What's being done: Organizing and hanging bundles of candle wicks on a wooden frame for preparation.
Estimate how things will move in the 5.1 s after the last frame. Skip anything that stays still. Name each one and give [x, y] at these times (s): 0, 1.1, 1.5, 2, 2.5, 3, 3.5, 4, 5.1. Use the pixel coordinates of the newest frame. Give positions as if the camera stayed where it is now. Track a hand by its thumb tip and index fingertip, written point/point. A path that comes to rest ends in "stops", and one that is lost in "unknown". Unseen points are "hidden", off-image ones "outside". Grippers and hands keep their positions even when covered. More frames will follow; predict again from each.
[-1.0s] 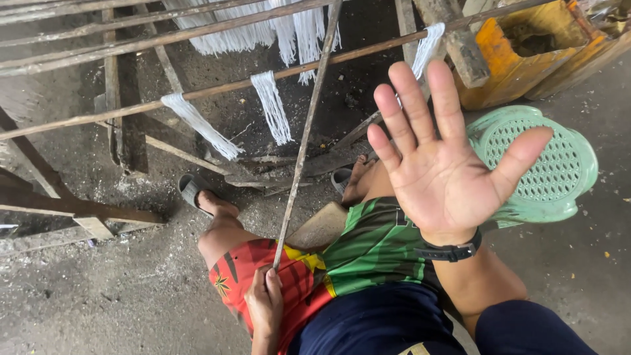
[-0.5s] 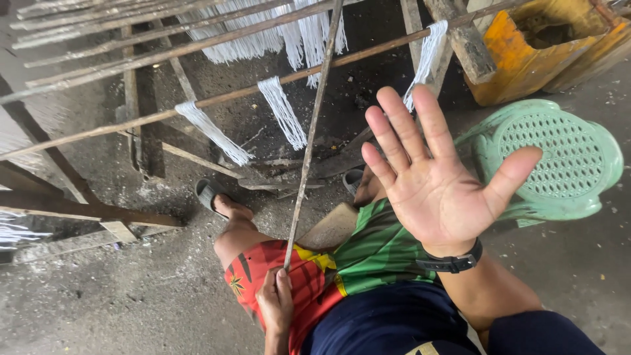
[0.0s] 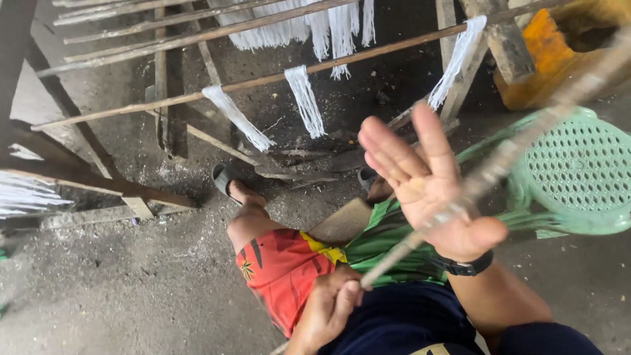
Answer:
long thin wooden stick: [458, 204] [421, 228] [415, 248] [416, 245] [397, 249] [401, 250] [400, 264] [394, 246] [393, 251]
left hand: [353, 283]/[368, 291] [340, 219]/[338, 209] [310, 241]/[311, 224] [246, 258]/[293, 194] [210, 276]/[285, 201] [292, 251]/[300, 235] [319, 213]/[321, 207] [312, 202]/[314, 205] [311, 228]/[312, 226]
right hand: [501, 231]/[421, 112] [368, 253]/[343, 178] [377, 260]/[338, 188] [391, 246]/[345, 176] [381, 236]/[341, 175] [382, 233]/[352, 176] [369, 259]/[347, 183] [343, 258]/[332, 184] [380, 240]/[354, 170]

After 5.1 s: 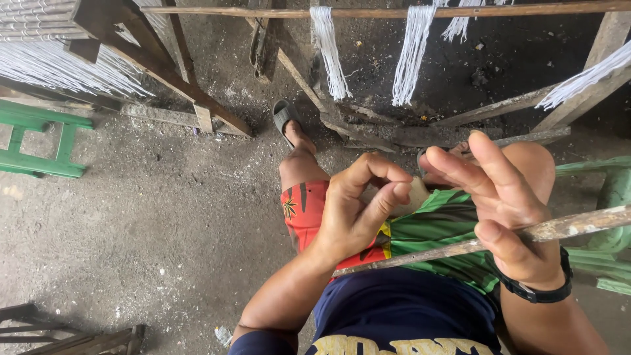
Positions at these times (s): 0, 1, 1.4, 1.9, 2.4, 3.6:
long thin wooden stick: [498, 242] [497, 216] [495, 212] [502, 236] [505, 243] [460, 223]
left hand: [406, 186]/[404, 185] [421, 194]/[424, 193] [292, 175]/[376, 124] [286, 182]/[368, 130] [285, 188]/[376, 142] [304, 186]/[382, 144]
right hand: [484, 224]/[483, 138] [444, 206]/[442, 202] [469, 199]/[449, 184] unknown

